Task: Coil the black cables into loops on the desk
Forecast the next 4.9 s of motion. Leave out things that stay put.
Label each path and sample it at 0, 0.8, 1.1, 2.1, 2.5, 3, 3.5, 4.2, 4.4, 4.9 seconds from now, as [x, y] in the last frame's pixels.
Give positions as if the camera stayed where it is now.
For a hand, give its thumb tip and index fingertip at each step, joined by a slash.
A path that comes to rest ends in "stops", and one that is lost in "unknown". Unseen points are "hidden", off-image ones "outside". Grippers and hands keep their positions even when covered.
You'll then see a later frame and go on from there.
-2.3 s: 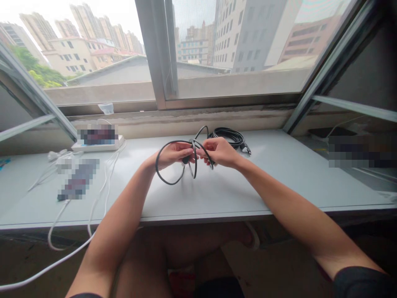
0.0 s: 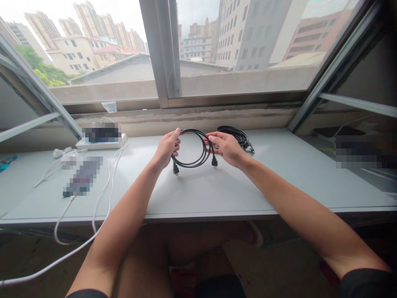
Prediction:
black HDMI cable: [192, 149] [196, 157] [196, 156] [199, 148] [204, 154] [202, 158] [199, 154] [191, 144] [193, 139] [182, 138]
black HDMI cable: [233, 136] [233, 136] [233, 136] [233, 136] [233, 136] [233, 136] [233, 136] [231, 134] [231, 133] [233, 125]
left hand: [183, 129]/[185, 136] [188, 138]/[193, 137] [187, 137]/[193, 135] [188, 134]/[191, 136] [194, 141]/[195, 138] [189, 144]/[193, 144] [186, 142]/[189, 138] [179, 141]/[183, 139] [180, 136]/[183, 133] [197, 128]/[198, 128]
right hand: [208, 137]/[206, 138] [206, 141]/[206, 141] [203, 138]/[201, 138] [211, 132]/[207, 129] [204, 134]/[203, 139] [197, 145]/[199, 143] [202, 135]/[204, 144] [241, 137]/[244, 140] [242, 135]/[242, 135] [251, 113]/[251, 120]

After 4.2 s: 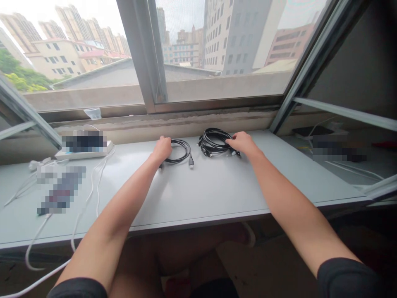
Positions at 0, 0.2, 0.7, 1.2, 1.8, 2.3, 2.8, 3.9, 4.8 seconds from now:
black HDMI cable: [176, 151] [179, 146] [160, 149] stops
black HDMI cable: [218, 138] [217, 138] [217, 131] [183, 141] [191, 141] [194, 144] [182, 159] [179, 153] [171, 163]
left hand: [167, 147]/[171, 144] [169, 142]/[171, 139] [183, 134]/[185, 134] [184, 146]/[183, 150] [191, 145]/[191, 147] [189, 153]/[187, 149] unknown
right hand: [227, 141]/[230, 143] [227, 139]/[228, 139] [233, 118]/[234, 125] [199, 141]/[195, 135] [197, 135]/[196, 136] [198, 138]/[199, 134] [197, 153]/[196, 156] [220, 139]/[209, 136] [184, 168]/[183, 161]

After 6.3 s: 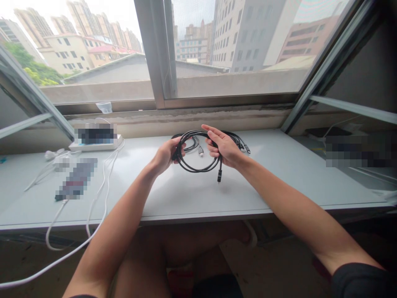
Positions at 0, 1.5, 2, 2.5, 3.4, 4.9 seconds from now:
black HDMI cable: [199, 151] [193, 161] [188, 168] [186, 165] [185, 155] [175, 140]
black HDMI cable: [232, 140] [232, 140] [232, 140] [232, 140] [225, 139] [232, 127]
left hand: [184, 140]/[191, 142] [185, 149]/[188, 144] [186, 152]/[192, 147] [182, 149]/[187, 144] [175, 144]/[182, 142] [195, 131]/[194, 138]
right hand: [207, 133]/[202, 127] [196, 146]/[193, 141] [194, 157]/[193, 151] [196, 155]/[207, 164] [222, 131]/[218, 135] [249, 114]/[240, 121]

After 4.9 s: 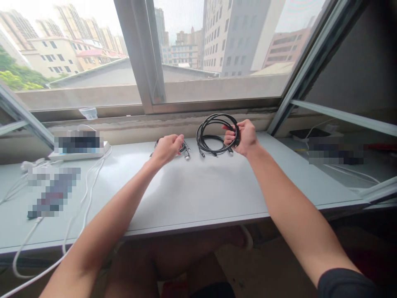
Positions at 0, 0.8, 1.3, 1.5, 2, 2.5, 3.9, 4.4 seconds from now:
black HDMI cable: [218, 134] [191, 138] [193, 142] [191, 146] [198, 147] [174, 155] [173, 157] [172, 153]
left hand: [184, 138]/[184, 144] [188, 145]/[188, 149] [187, 152]/[186, 148] [185, 154]/[183, 149] [193, 157]/[189, 152] [167, 146]/[168, 143] unknown
right hand: [236, 120]/[227, 127] [208, 141]/[207, 146] [198, 138]/[200, 141] [196, 142]/[197, 144] [205, 139]/[204, 138] [198, 152]/[192, 155] [205, 138]/[203, 144] [210, 139]/[201, 125]

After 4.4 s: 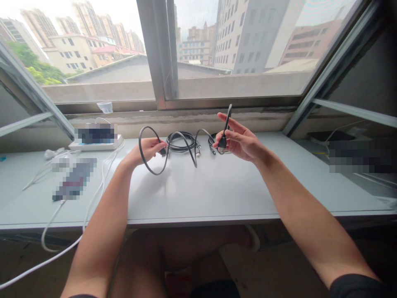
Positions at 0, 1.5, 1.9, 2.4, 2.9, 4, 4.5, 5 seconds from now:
black HDMI cable: [185, 147] [182, 161] [190, 155] [189, 143] [203, 142] [197, 165] [193, 159] [196, 162]
left hand: [167, 144]/[167, 148] [202, 157]/[204, 150] [185, 146]/[187, 152] [177, 145]/[174, 144] [189, 148]/[192, 146] [194, 151]/[194, 152] unknown
right hand: [225, 134]/[215, 120] [198, 170]/[201, 161] [206, 139]/[210, 151] [207, 138]/[212, 145] [217, 128]/[215, 122] [198, 149]/[192, 143] [199, 144]/[196, 142] [199, 145]/[198, 145]

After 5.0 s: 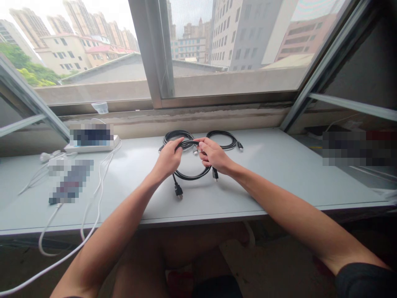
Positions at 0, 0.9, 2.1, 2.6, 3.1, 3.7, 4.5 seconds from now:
black HDMI cable: [192, 161] hidden [172, 136] stops
black HDMI cable: [222, 139] [223, 138] [200, 124] [200, 132] [191, 148] [190, 154] [195, 146]
right hand: [196, 143]/[195, 143] [232, 143]/[236, 145] [216, 127]/[214, 126] [207, 133]/[209, 133] [211, 134]/[205, 137] [216, 146]/[210, 147] [241, 124]/[237, 129]

